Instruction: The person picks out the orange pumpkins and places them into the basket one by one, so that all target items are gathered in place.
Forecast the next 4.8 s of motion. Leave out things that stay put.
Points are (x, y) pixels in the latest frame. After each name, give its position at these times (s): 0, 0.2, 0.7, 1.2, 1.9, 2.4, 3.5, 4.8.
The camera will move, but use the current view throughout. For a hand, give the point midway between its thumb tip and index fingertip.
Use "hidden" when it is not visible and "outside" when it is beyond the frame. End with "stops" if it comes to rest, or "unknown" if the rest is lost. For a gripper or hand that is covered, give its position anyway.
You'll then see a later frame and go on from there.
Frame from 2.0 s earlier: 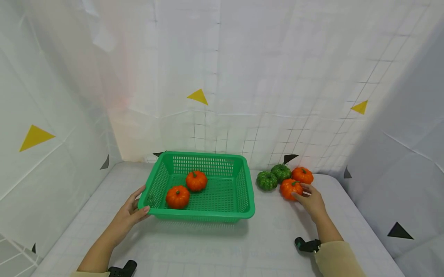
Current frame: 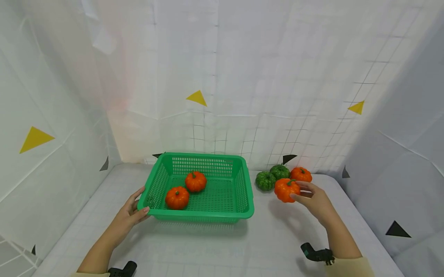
orange pumpkin: (287, 190) (284, 190) (272, 191) (261, 189) (244, 188) (231, 190) (214, 195) (211, 200)
right hand: (296, 188) (294, 188) (282, 189) (271, 187) (255, 186) (241, 187) (221, 191) (219, 197)

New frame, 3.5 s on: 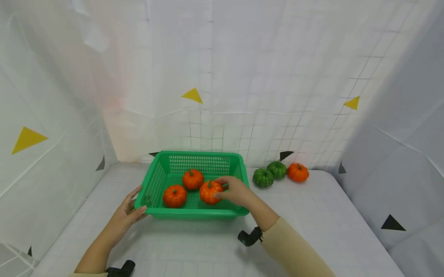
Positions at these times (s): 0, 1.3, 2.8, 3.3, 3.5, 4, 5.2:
right hand: (218, 189) (217, 195) (225, 185) (237, 184) (243, 183) (261, 181) (303, 178)

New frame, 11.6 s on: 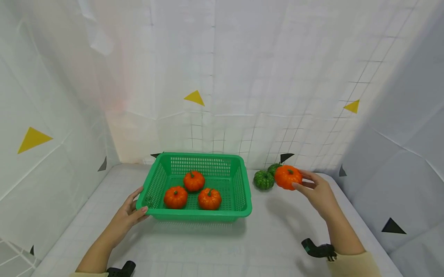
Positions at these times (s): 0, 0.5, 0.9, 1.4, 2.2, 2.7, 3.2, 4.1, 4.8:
orange pumpkin: (288, 178) (274, 174) (260, 171) (247, 168) (229, 168) (221, 171) (218, 175) (214, 178) (213, 179)
right hand: (300, 176) (287, 172) (272, 168) (258, 165) (239, 163) (230, 167) (225, 169) (221, 173) (222, 176)

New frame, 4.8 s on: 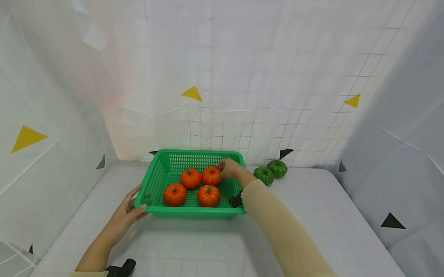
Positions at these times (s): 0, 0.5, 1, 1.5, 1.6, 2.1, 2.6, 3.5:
right hand: (221, 173) (223, 169) (226, 164) (233, 163) (235, 163) (248, 166) (256, 175) (277, 186)

